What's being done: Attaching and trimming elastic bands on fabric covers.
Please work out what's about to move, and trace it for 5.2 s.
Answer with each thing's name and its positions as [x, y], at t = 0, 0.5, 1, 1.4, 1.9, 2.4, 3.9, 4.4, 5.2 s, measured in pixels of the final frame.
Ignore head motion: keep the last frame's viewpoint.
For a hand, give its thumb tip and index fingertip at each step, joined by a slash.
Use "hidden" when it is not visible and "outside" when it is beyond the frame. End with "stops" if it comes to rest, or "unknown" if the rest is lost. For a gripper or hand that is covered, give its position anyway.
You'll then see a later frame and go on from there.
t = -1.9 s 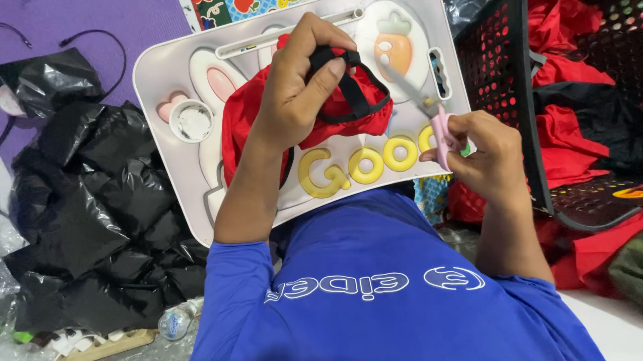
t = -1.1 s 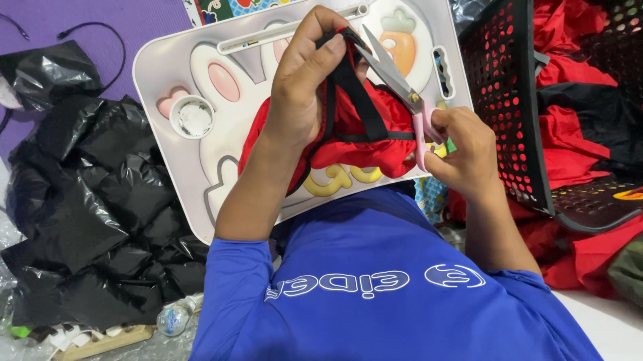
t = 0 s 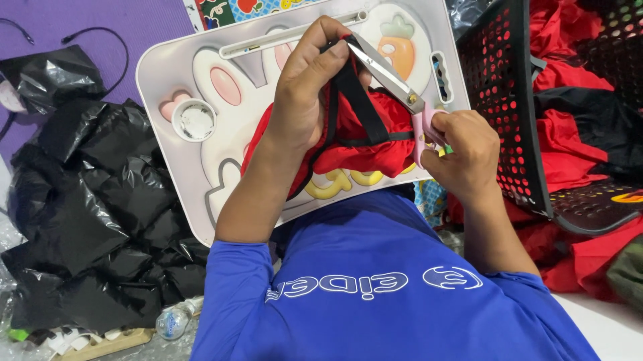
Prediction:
red fabric cover with black elastic: [334, 128] [333, 128] [329, 129] [330, 130] [324, 126] [321, 128] [318, 124] [318, 114] [302, 112]
pink-handled scissors: [413, 100] [414, 99] [417, 98] [419, 103] [409, 110] [409, 111] [410, 112] [410, 105] [429, 116]
left hand: [341, 51]/[351, 40] [341, 50]/[349, 39] [342, 51]/[348, 40] [352, 59]/[354, 47] [352, 63]/[358, 52] [348, 61]/[353, 49] [347, 60]/[352, 52] [338, 57]/[347, 46] [341, 70]/[338, 47]
right hand: [430, 144]/[431, 131] [431, 143]/[433, 130] [431, 140]/[432, 127] [407, 173]/[430, 139] [404, 173]/[426, 143] [404, 174]/[428, 144] [407, 168]/[430, 139] [398, 159]/[413, 138] [427, 154]/[447, 135]

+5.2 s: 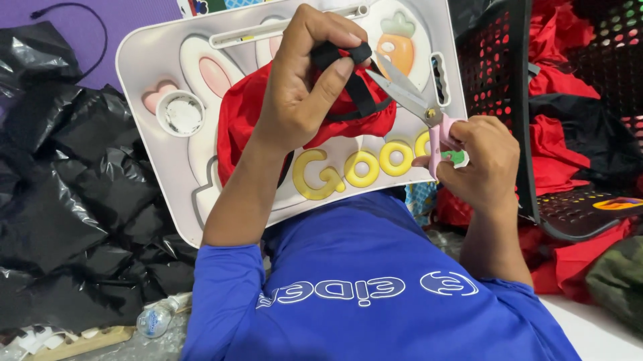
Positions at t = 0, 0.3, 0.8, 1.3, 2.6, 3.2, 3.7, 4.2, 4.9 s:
red fabric cover with black elastic: [306, 110] [308, 110] [305, 98] [312, 110] [319, 128] [319, 128] [318, 128] [315, 126] [306, 125]
pink-handled scissors: [431, 115] [431, 112] [436, 110] [458, 98] [404, 114] [409, 110] [399, 112] [407, 107] [414, 114]
left hand: [348, 67]/[348, 43] [349, 72]/[350, 50] [349, 75]/[352, 52] [348, 60]/[350, 43] [351, 58]/[354, 53] [338, 45]/[341, 33] [345, 49]/[350, 43] [350, 56]/[351, 47] [353, 64]/[353, 53]
right hand: [426, 154]/[449, 135] [438, 148]/[453, 136] [442, 147]/[462, 142] [445, 145]/[469, 124] [396, 169]/[420, 144] [394, 179]/[410, 143] [392, 180]/[410, 147] [402, 170]/[415, 145] [409, 171]/[430, 144]

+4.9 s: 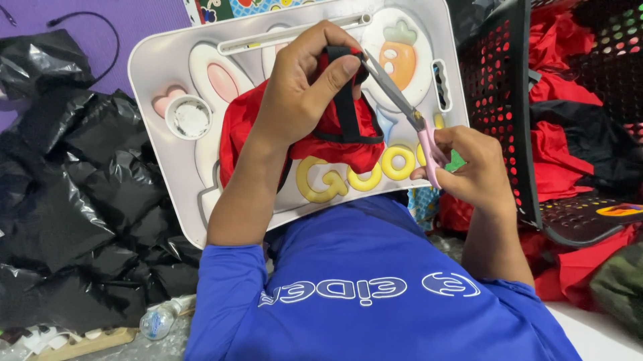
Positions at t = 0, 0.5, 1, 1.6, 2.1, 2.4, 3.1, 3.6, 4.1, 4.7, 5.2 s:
red fabric cover with black elastic: [311, 126] [313, 125] [314, 121] [314, 122] [314, 120] [314, 120] [297, 110] [297, 110] [298, 110] [298, 110] [306, 117]
pink-handled scissors: [417, 118] [413, 119] [417, 122] [445, 109] [432, 122] [429, 124] [430, 113] [427, 115] [423, 117] [421, 118] [427, 120]
right hand: [412, 174]/[432, 148] [409, 173]/[427, 143] [413, 180]/[427, 146] [424, 165]/[442, 138] [427, 170]/[449, 146] [428, 172]/[446, 147] [448, 160]/[452, 141] [423, 161]/[445, 143] [421, 167]/[440, 145] [420, 168]/[438, 148] [419, 183]/[435, 149]

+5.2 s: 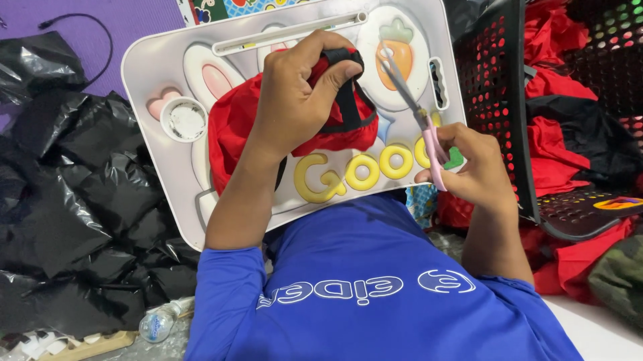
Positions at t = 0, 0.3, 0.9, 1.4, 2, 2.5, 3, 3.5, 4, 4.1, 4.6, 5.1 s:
red fabric cover with black elastic: [299, 116] [304, 124] [304, 124] [311, 133] [313, 141] [297, 115] [290, 108] [300, 113] [302, 109] [302, 109] [296, 111] [296, 112]
pink-handled scissors: [422, 116] [414, 120] [417, 115] [424, 115] [413, 121] [423, 115] [412, 119] [433, 104] [423, 103] [420, 104] [404, 100] [404, 101]
left hand: [359, 67]/[351, 56] [361, 75]/[356, 64] [362, 78]/[357, 69] [358, 77]/[358, 68] [355, 78]/[360, 71] [360, 78]/[353, 63] [358, 80]/[354, 59] [359, 64]/[353, 20] [340, 48]/[341, 32] [342, 48]/[344, 35] [351, 66]/[354, 48] [353, 65]/[354, 49]
right hand: [415, 181]/[430, 146] [412, 179]/[431, 143] [409, 160]/[433, 140] [409, 174]/[430, 144] [402, 170]/[428, 147] [413, 167]/[434, 140] [409, 175]/[430, 144] [417, 163]/[433, 139] [405, 167]/[431, 138] [404, 164]/[430, 137] [411, 156]/[423, 130] [401, 157]/[424, 131]

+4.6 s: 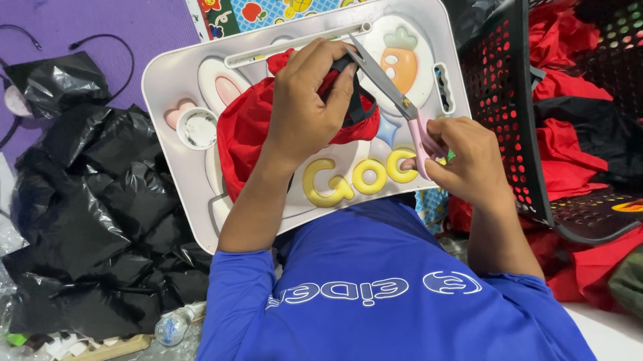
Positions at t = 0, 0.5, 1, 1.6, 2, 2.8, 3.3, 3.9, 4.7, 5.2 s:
red fabric cover with black elastic: [299, 118] [300, 119] [301, 119] [319, 128] [323, 133] [324, 137] [324, 138] [324, 139] [323, 140] [317, 130]
pink-handled scissors: [407, 106] [407, 107] [408, 108] [438, 100] [427, 105] [411, 114] [412, 112] [411, 112] [416, 107] [455, 83]
left hand: [352, 74]/[354, 57] [353, 73]/[353, 58] [354, 73]/[359, 58] [339, 63]/[342, 47] [341, 58]/[347, 43] [353, 73]/[351, 56] [351, 73]/[352, 58] [353, 75]/[352, 61] [352, 76]/[355, 64] [365, 84]/[368, 52]
right hand: [416, 161]/[427, 135] [406, 162]/[428, 136] [407, 166]/[425, 146] [423, 167]/[436, 141] [411, 175]/[427, 140] [406, 164]/[431, 137] [410, 157]/[434, 138] [407, 155]/[432, 139] [411, 151]/[431, 141] [427, 138]/[446, 126]

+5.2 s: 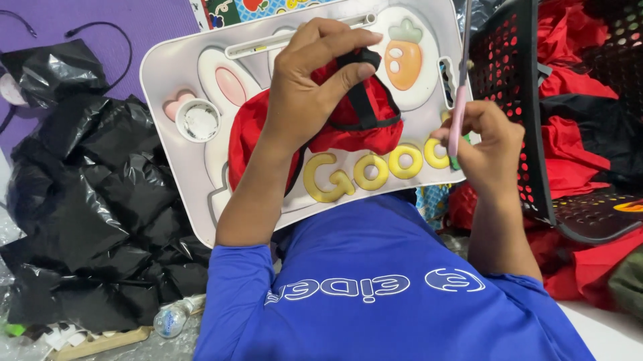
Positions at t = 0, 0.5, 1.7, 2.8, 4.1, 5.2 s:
red fabric cover with black elastic: [321, 122] [318, 110] [305, 102] [283, 118] [286, 98] [265, 112]
pink-handled scissors: [463, 76] [422, 94] hidden [392, 102] stops
left hand: [372, 75]/[376, 42] [342, 80]/[340, 39] [356, 110]/[345, 82] [296, 96]/[290, 88] [249, 95]/[250, 110] [325, 104]/[320, 98]
right hand: [433, 132]/[453, 120] [442, 125]/[452, 124] [366, 71]/[383, 47] [330, 87]/[331, 74] [366, 75]/[381, 88] [332, 93]/[351, 99]

